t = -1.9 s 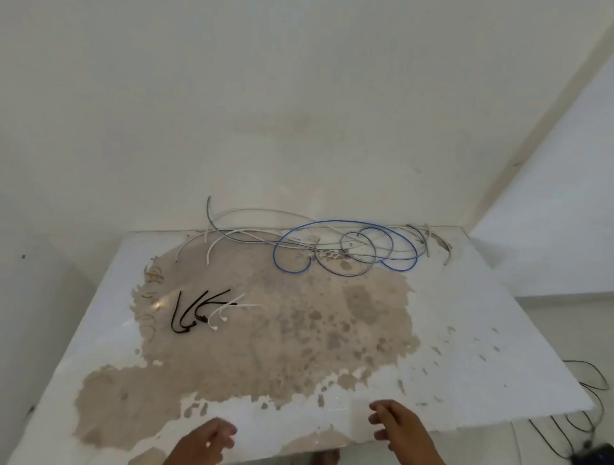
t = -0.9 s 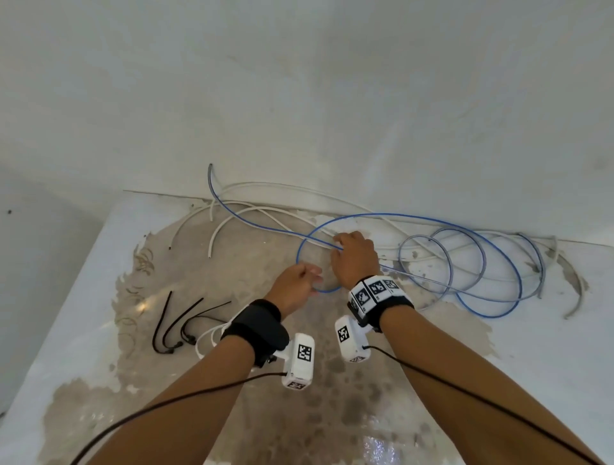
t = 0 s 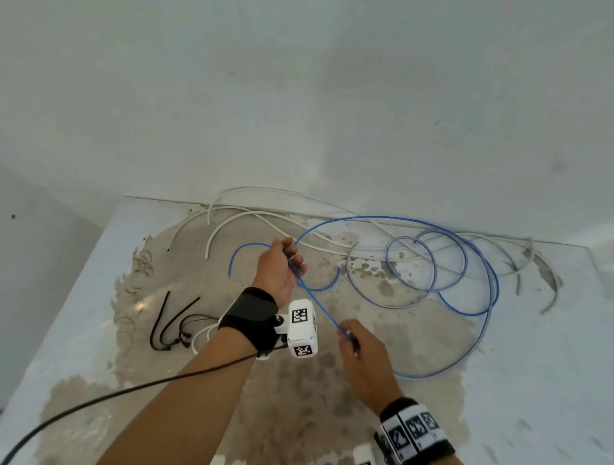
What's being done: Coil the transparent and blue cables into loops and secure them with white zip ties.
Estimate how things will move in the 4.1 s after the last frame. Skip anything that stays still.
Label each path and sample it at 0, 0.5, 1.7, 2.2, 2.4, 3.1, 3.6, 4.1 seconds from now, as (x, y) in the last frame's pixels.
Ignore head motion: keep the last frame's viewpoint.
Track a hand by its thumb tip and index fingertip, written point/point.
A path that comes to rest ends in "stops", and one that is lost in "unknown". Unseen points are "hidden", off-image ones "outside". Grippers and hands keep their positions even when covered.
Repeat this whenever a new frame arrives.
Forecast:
transparent cable with blue core: (393, 373) (386, 414) outside (485, 442) (487, 432) outside outside outside
left hand: (276, 240)/(292, 242) (338, 286)/(347, 330) (370, 434)/outside (457, 417)/(482, 417) (473, 406)/(502, 408) (468, 430)/outside (462, 424)/outside (451, 410)/(464, 445)
right hand: (341, 336)/(338, 342) (367, 340)/(366, 323) (552, 387)/(526, 398) (538, 405)/(529, 394) (518, 422)/(504, 410) (487, 424)/(468, 426) (480, 422)/(471, 435) (482, 413)/(470, 419)

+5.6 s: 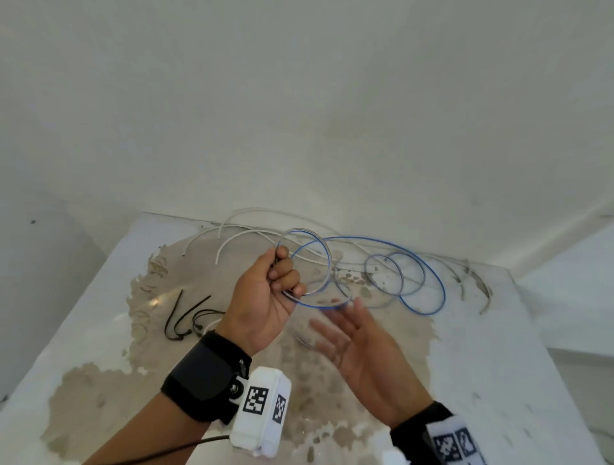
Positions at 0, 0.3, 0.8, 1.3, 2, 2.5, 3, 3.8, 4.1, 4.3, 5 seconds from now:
transparent cable with blue core: (312, 280) (327, 296) (318, 287) (327, 307) (313, 324) (337, 324) (344, 325) (322, 331) (320, 335) (321, 335) (309, 325)
left hand: (278, 249)/(283, 255) (293, 271)/(294, 276) (280, 260)/(280, 261) (303, 276)/(304, 296) (300, 286)/(301, 307) (318, 259)/(335, 268) (327, 293)/(340, 309) (312, 297)/(323, 315) (308, 300)/(322, 313) (311, 298)/(322, 316) (294, 290)/(301, 302)
right hand: (348, 295)/(326, 306) (357, 295)/(346, 296) (348, 303)/(334, 292) (356, 310)/(343, 296) (342, 313)/(321, 315) (362, 300)/(349, 307) (376, 294)/(359, 298) (345, 292)/(332, 302) (342, 295)/(330, 304) (348, 292)/(332, 301) (336, 298)/(317, 297)

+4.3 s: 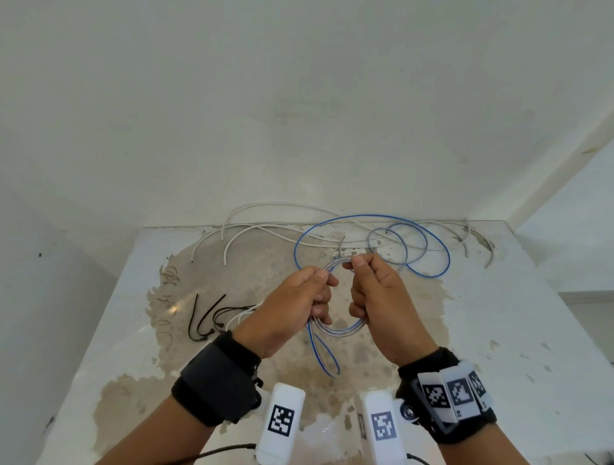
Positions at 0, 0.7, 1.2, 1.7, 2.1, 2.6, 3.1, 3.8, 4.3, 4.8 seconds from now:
transparent cable with blue core: (339, 302) (325, 294) (298, 249) (291, 243) (316, 260) (315, 275) (334, 276) (341, 288) (331, 284) (301, 250)
left hand: (323, 270)/(336, 285) (306, 266)/(314, 275) (269, 239)/(281, 243) (261, 237)/(272, 234) (288, 251)/(300, 252) (295, 261)/(306, 266) (293, 237)/(304, 248) (313, 255)/(330, 267) (306, 263)/(323, 272) (269, 239)/(281, 240)
right hand: (356, 259)/(343, 269) (346, 265)/(328, 268) (340, 272)/(326, 279) (332, 277)/(319, 266) (344, 268)/(331, 257) (339, 274)/(328, 280) (358, 261)/(356, 270) (362, 267)/(357, 275) (355, 263)/(349, 268) (320, 287)/(311, 285)

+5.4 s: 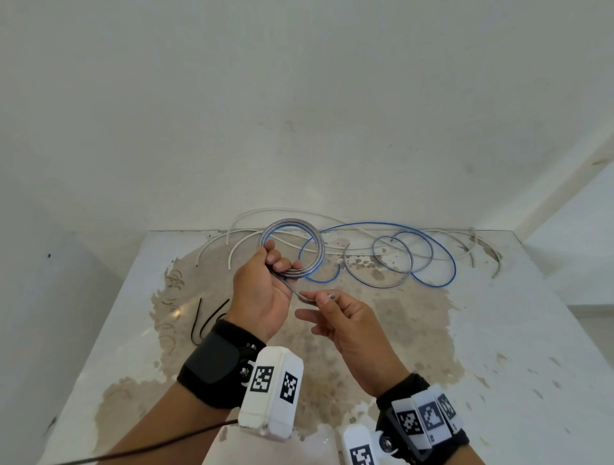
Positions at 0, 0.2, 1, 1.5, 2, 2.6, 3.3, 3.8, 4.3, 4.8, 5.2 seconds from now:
transparent cable with blue core: (293, 250) (289, 251) (318, 270) (327, 268) (332, 270) (309, 245) (308, 234) (321, 270) (321, 278) (315, 263) (319, 261)
left hand: (264, 248)/(273, 244) (264, 249)/(271, 244) (289, 267)/(307, 264) (309, 278)/(310, 271) (315, 280)/(317, 274) (295, 254)/(298, 254) (293, 244)/(295, 242) (301, 282)/(309, 278) (298, 285)/(304, 279) (294, 272)/(297, 269) (300, 275)/(306, 273)
right hand: (323, 295)/(305, 297) (326, 298)/(309, 300) (343, 280)/(331, 283) (354, 277)/(342, 276) (361, 278)/(349, 279) (361, 273)/(341, 275) (374, 260)/(356, 260) (351, 262)/(337, 264) (350, 270)/(338, 271) (351, 270)/(334, 265) (346, 269)/(329, 266)

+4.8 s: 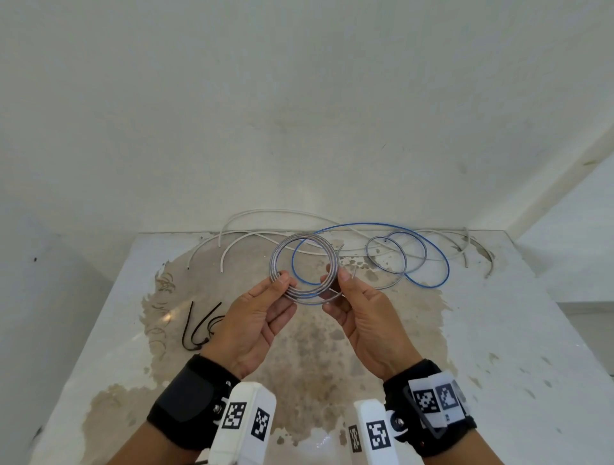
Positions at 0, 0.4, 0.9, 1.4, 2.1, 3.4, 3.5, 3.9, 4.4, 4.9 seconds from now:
transparent cable with blue core: (306, 268) (310, 266) (312, 286) (320, 294) (312, 297) (396, 335) (399, 334) (388, 320) (347, 329) (232, 354)
left hand: (285, 277)/(288, 274) (291, 281)/(297, 278) (277, 269)/(292, 271) (296, 291)/(302, 288) (303, 315)/(290, 306) (404, 285)/(404, 295) (400, 284)/(400, 295) (383, 274)/(383, 284) (337, 284)/(335, 296) (223, 317)/(234, 319)
right hand: (343, 275)/(325, 269) (338, 274)/(321, 271) (341, 285)/(326, 291) (346, 289)/(332, 294) (338, 288)/(326, 290) (411, 298)/(395, 308) (411, 298)/(396, 308) (403, 310)/(388, 316) (364, 308)/(348, 319) (250, 329)/(240, 341)

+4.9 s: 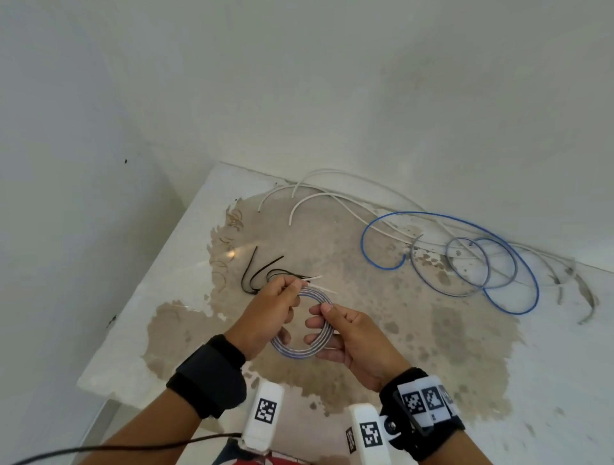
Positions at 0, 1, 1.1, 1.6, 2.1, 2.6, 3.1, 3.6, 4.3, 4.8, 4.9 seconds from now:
transparent cable with blue core: (300, 322) (255, 313) (262, 312) (357, 306) (436, 315) (450, 319) (472, 333) (476, 346) (467, 338) (458, 328) (456, 328)
white zip tie: (317, 287) (311, 289) (321, 282) (396, 301) (450, 296) (459, 284) (474, 289) (474, 296) (472, 291) (467, 282) (466, 283)
left hand: (299, 282)/(309, 287) (248, 276)/(260, 281) (255, 272)/(268, 279) (350, 265)/(357, 273) (433, 267)/(435, 273) (445, 269)/(456, 280) (466, 275)/(470, 293) (467, 284)/(473, 307) (467, 285)/(481, 290) (465, 283)/(472, 285) (462, 286)/(472, 288)
right hand: (324, 304)/(309, 311) (335, 300)/(330, 297) (340, 299)/(334, 295) (432, 305)/(417, 301) (483, 313)/(472, 304) (505, 312)/(494, 300) (503, 290)/(508, 268) (497, 294)/(498, 279) (489, 295)/(490, 280) (482, 288)/(475, 274) (479, 285)/(474, 269)

